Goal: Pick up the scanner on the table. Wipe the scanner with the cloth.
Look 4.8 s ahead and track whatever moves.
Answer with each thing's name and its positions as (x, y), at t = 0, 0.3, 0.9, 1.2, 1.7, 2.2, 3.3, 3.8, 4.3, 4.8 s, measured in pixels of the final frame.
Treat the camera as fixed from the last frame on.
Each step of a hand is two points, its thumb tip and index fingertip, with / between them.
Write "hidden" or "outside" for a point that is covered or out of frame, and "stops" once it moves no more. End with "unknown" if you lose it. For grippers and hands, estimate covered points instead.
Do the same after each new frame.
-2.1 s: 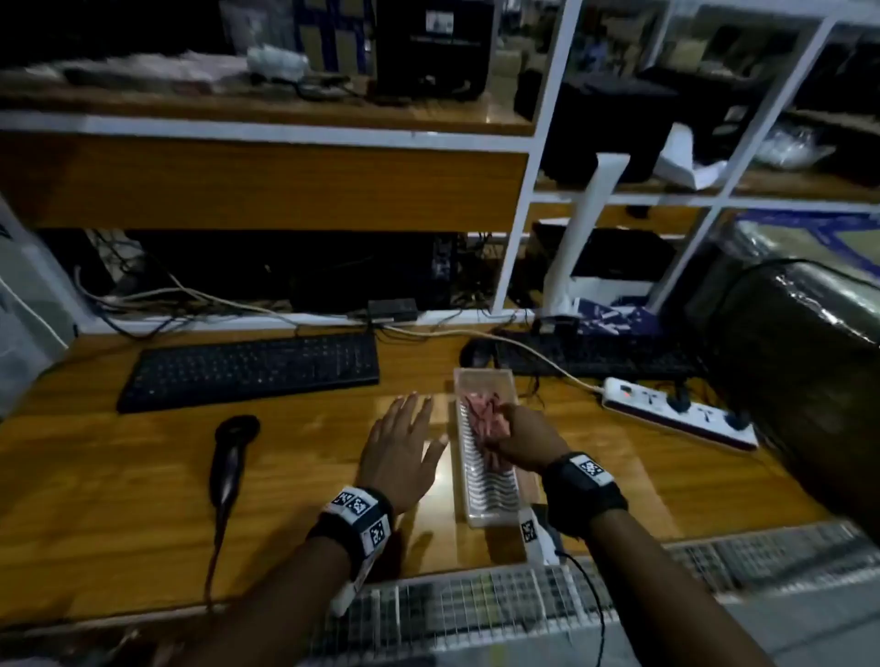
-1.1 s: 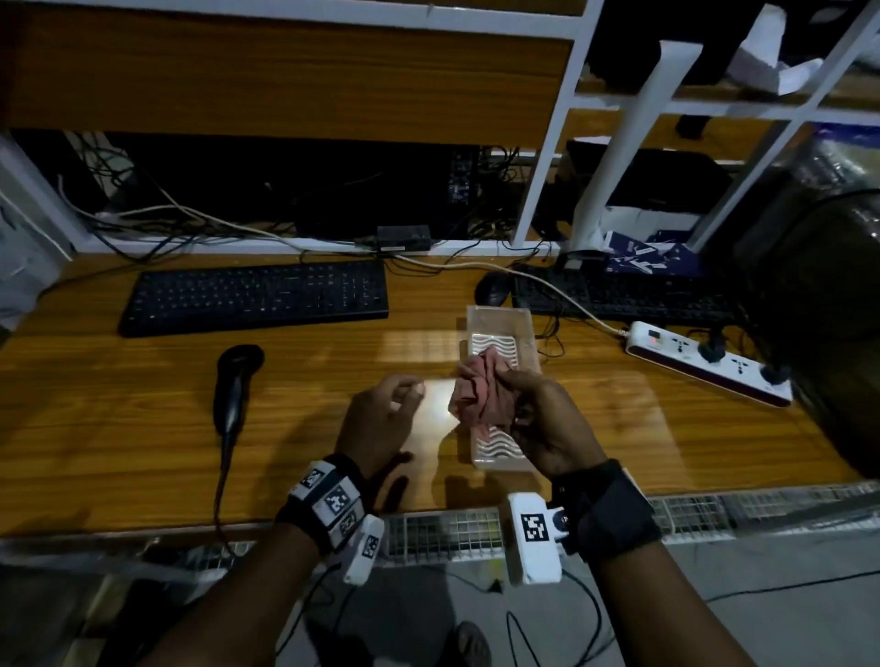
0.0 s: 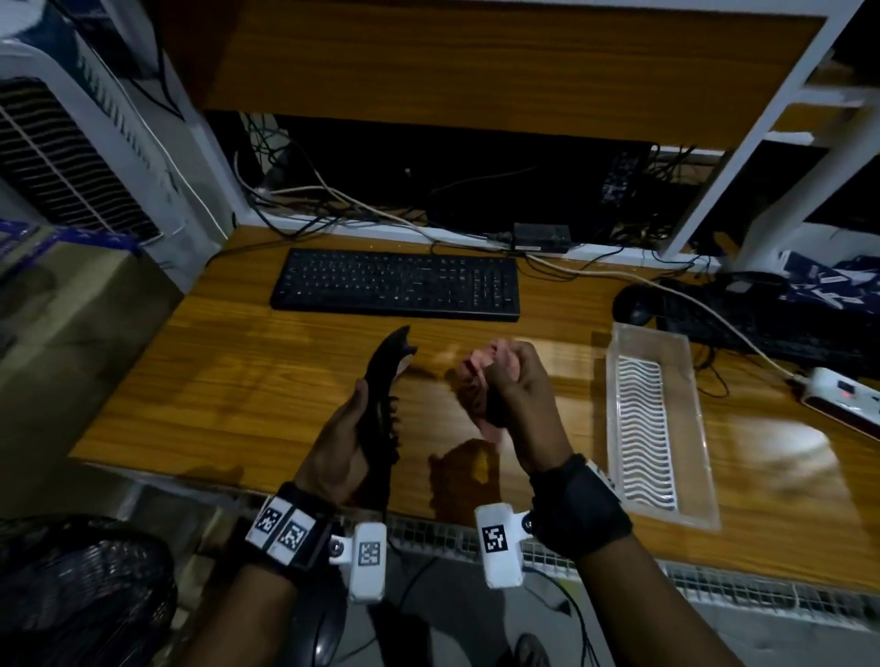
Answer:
pink cloth: (484, 382) (448, 390) (461, 438) (517, 453) (504, 456) (492, 440) (569, 505) (536, 479) (535, 472) (521, 451)
black handheld barcode scanner: (382, 399) (393, 418) (432, 446) (440, 455) (444, 460) (441, 460) (465, 454) (471, 445) (472, 433) (469, 437)
left hand: (364, 381)/(402, 391) (371, 407)/(411, 409) (438, 459)/(454, 405) (442, 464)/(442, 421) (442, 466)/(448, 424) (433, 475)/(447, 424) (468, 468)/(464, 421) (465, 459)/(468, 413) (471, 443)/(465, 387) (472, 447)/(460, 387)
right hand: (486, 351)/(486, 351) (436, 372)/(441, 360) (481, 438)/(465, 437) (530, 442)/(525, 427) (521, 459)/(487, 442) (496, 480)/(459, 450) (558, 453)/(567, 435) (525, 465)/(505, 442) (536, 453)/(506, 440) (536, 460)/(498, 411)

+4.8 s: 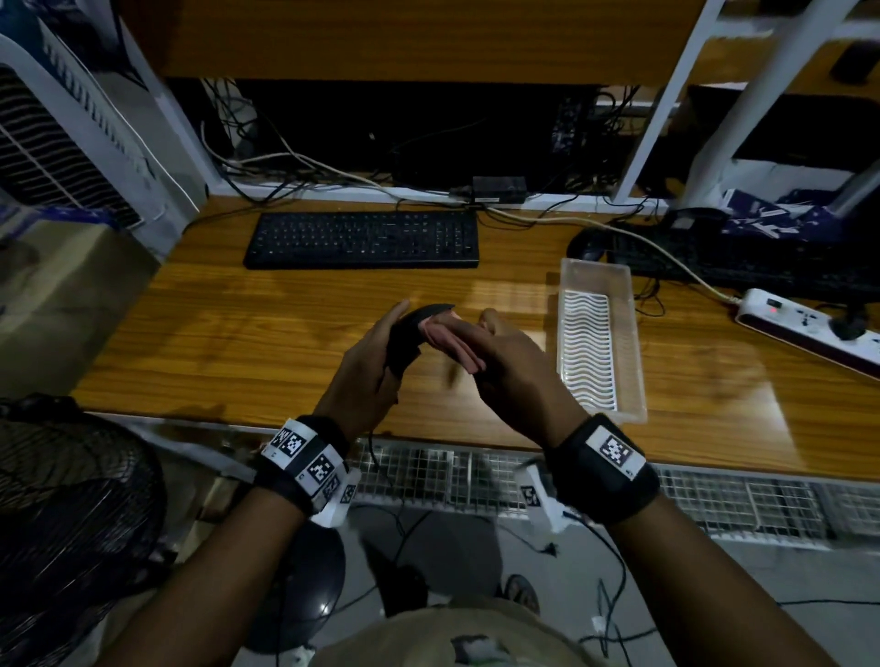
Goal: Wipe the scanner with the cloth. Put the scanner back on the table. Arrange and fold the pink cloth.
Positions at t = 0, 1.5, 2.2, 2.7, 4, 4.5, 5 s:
pink cloth: (451, 342) (482, 371) (504, 352) (494, 321) (489, 362) (491, 396) (499, 407)
black handheld barcode scanner: (408, 337) (423, 352) (348, 312) (353, 315) (353, 323) stops
left hand: (411, 346)/(404, 301) (419, 372)/(412, 321) (362, 319)/(325, 310) (381, 335)/(331, 306) (424, 278)/(422, 268) (483, 352)/(500, 351) (485, 338)/(525, 366)
right hand: (464, 348)/(430, 310) (461, 359)/(444, 335) (518, 317)/(505, 318) (513, 303)/(493, 296) (507, 356)/(498, 363) (500, 371)/(484, 353) (525, 366)/(532, 360)

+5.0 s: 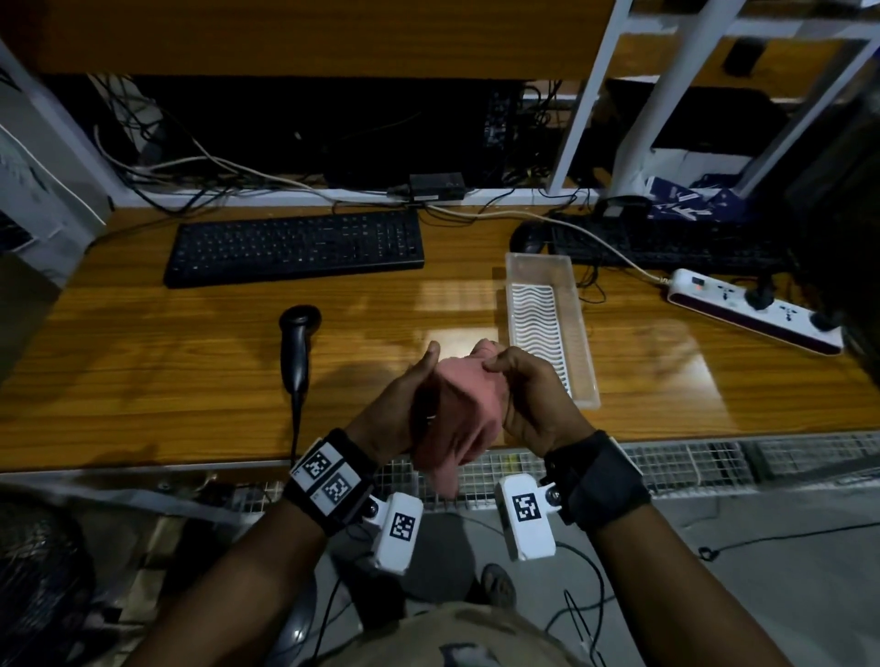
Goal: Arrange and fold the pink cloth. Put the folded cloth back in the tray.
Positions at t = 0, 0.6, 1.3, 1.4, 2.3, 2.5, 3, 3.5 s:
pink cloth: (461, 413) (448, 384) (398, 342) (393, 366) (473, 373) (464, 355) (459, 358) (543, 342)
left hand: (439, 344)/(482, 367) (416, 336)/(412, 301) (351, 276)/(374, 279) (347, 288)/(369, 297) (448, 363)/(444, 326) (432, 352)/(432, 319) (435, 332)/(437, 288) (523, 338)/(521, 318)
right hand: (482, 369)/(488, 362) (499, 338)/(499, 305) (447, 374)/(451, 334) (454, 361)/(461, 320) (500, 350)/(488, 308) (482, 382)/(478, 329) (470, 361)/(485, 367) (557, 336)/(552, 329)

